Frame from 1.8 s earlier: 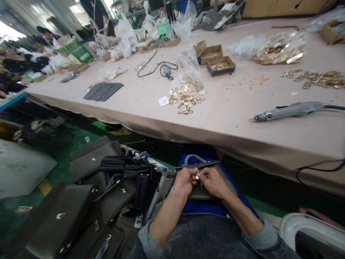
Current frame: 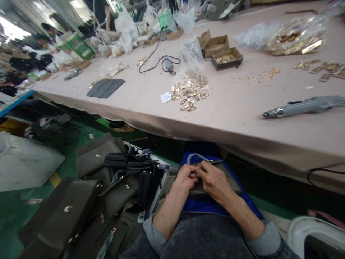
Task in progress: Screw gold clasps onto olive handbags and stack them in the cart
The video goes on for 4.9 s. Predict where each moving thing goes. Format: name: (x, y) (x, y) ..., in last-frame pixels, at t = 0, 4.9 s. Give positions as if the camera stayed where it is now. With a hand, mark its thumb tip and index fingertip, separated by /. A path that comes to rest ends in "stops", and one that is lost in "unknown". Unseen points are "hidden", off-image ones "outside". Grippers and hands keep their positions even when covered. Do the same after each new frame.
olive handbag: (199, 187) (215, 181)
right hand: (205, 174)/(198, 174) (209, 151)/(206, 146)

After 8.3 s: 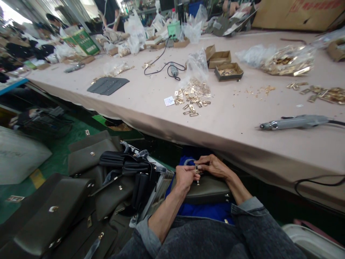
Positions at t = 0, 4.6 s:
olive handbag: (207, 189) (211, 176)
grey electric screwdriver: (294, 122) (326, 107)
left hand: (199, 171)/(199, 168) (200, 163)/(199, 169)
right hand: (198, 167)/(194, 166) (343, 88)/(340, 93)

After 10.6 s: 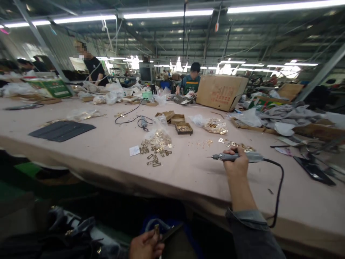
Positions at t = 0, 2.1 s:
olive handbag: (177, 245) outside
grey electric screwdriver: (238, 157) (160, 238)
left hand: (162, 230)/(160, 233) (156, 240)/(155, 250)
right hand: (237, 147)/(238, 150) (139, 248)/(147, 251)

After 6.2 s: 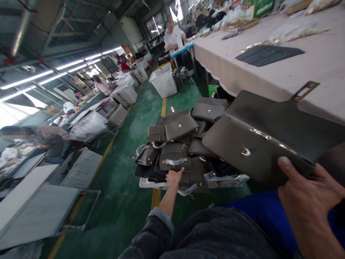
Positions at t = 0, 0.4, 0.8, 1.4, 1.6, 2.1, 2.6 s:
olive handbag: hidden hidden (274, 150) (267, 148) (268, 151) (243, 151) (248, 151)
gold clasp: hidden hidden (312, 96) (301, 98) (296, 98) (241, 108) (248, 104)
olive handbag with wrapped handle: (175, 158) (174, 156) (174, 153) (180, 153) (175, 160) stops
olive handbag with wrapped handle: (193, 178) (193, 178) (193, 178) (193, 178) (203, 173) (199, 175) (190, 179)

